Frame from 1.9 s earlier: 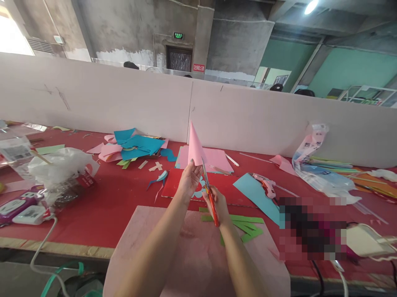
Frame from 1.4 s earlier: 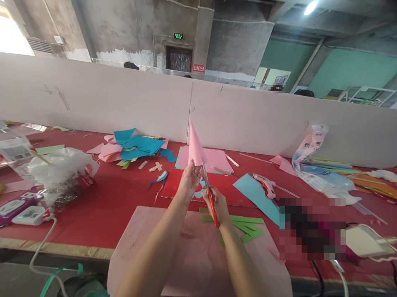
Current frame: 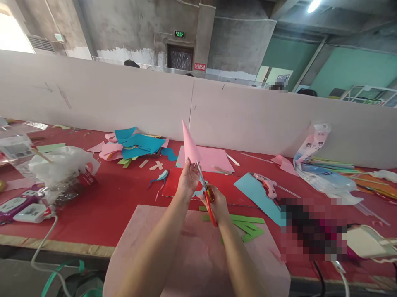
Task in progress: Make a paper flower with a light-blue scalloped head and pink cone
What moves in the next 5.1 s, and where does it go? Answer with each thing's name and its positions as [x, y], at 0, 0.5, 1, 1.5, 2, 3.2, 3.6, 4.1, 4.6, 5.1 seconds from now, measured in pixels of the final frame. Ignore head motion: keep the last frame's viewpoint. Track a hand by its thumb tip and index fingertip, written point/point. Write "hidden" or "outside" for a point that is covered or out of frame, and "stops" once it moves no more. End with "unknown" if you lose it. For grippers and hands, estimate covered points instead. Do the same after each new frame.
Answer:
pink paper cone: [190, 146] [193, 147] [194, 147] [194, 147] [195, 147] [185, 145] [183, 145] [182, 145] [191, 145] [193, 146]

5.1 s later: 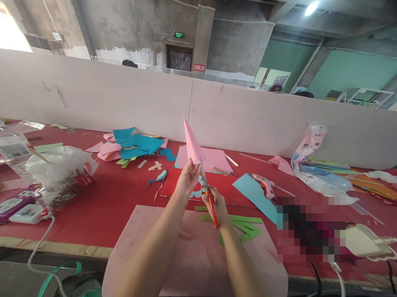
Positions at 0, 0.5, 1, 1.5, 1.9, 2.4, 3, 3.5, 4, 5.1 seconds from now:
pink paper cone: [192, 146] [191, 145] [194, 146] [193, 147] [193, 146] [191, 146] [180, 147] [189, 149] [212, 158] [206, 166]
red and yellow scissors: [208, 193] [207, 193] [207, 193] [206, 193] [206, 193] [203, 193] [217, 183] [236, 186] [242, 191] [242, 191]
left hand: [191, 161]/[191, 158] [190, 163]/[191, 160] [191, 162]/[192, 160] [191, 163]/[192, 160] [190, 162]/[191, 160] [184, 162]/[186, 157] [179, 162]/[181, 157] [186, 163]/[187, 159] [203, 168]/[203, 168] [203, 183]/[204, 181]
right hand: [202, 194]/[202, 188] [201, 195]/[201, 189] [200, 195]/[201, 190] [200, 195]/[201, 191] [200, 195]/[200, 191] [197, 197]/[199, 195] [212, 187]/[216, 179] [245, 183]/[245, 178] [219, 177]/[208, 176] [210, 182]/[211, 184]

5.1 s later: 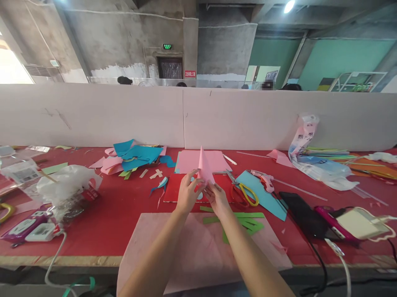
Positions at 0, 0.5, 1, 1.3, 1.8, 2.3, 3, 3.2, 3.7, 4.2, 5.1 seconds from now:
pink paper cone: [204, 168] [201, 172] [199, 174] [199, 175] [196, 176] [196, 176] [195, 176] [194, 175] [194, 176] stops
left hand: [203, 185]/[204, 184] [202, 185]/[203, 185] [202, 185]/[201, 178] [200, 181]/[196, 169] [198, 177]/[198, 175] [199, 178]/[198, 174] [197, 177]/[197, 174] [196, 176]/[196, 175] [198, 176]/[196, 176] [195, 175]/[195, 170] [195, 175]/[194, 172]
right hand: [210, 184]/[211, 185] [208, 184]/[206, 182] [207, 184]/[206, 186] [207, 186]/[208, 186] [208, 184]/[206, 186] [206, 185]/[204, 187] [203, 187]/[202, 187] [205, 185]/[203, 189] [206, 185]/[205, 189] [210, 183]/[207, 184] [208, 185]/[208, 189]

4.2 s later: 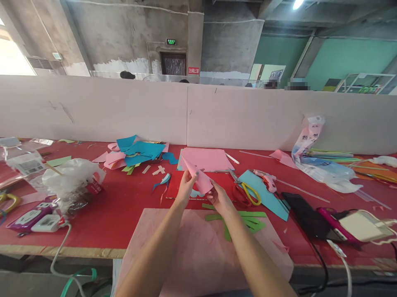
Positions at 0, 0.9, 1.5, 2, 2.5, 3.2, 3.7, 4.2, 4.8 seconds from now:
left hand: [198, 173]/[197, 167] [198, 172]/[197, 169] [199, 174]/[198, 170] [201, 174]/[199, 171] [199, 174]/[200, 170] [191, 171]/[194, 171] [201, 176]/[197, 170] [204, 178]/[199, 172] [205, 179]/[199, 172]
right hand: [212, 181]/[210, 182] [211, 182]/[210, 187] [210, 181]/[208, 186] [211, 182]/[211, 187] [214, 180]/[213, 187] [209, 182]/[207, 188] [208, 183]/[206, 188] [208, 182]/[207, 188] [209, 183]/[210, 190]

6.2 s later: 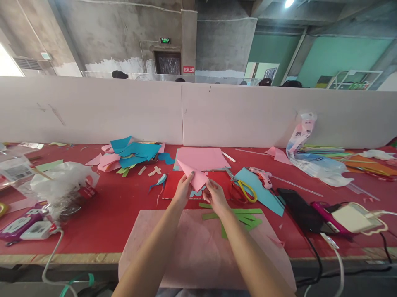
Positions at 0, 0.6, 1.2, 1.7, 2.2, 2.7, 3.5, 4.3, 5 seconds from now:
left hand: [193, 172]/[196, 171] [196, 175]/[196, 170] [198, 177]/[197, 173] [200, 178]/[197, 174] [204, 181]/[199, 174] [199, 177]/[198, 174] stops

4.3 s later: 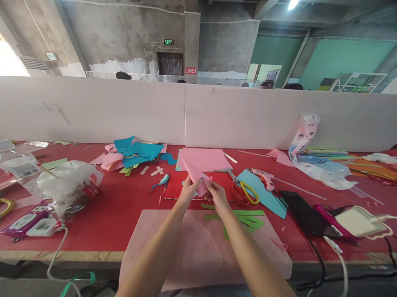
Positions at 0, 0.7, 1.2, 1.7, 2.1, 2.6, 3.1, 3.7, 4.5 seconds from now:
right hand: [206, 182]/[208, 190] [210, 181]/[212, 188] [209, 180]/[212, 189] [213, 179]/[211, 185] [215, 178]/[208, 183] [211, 180]/[209, 187] stops

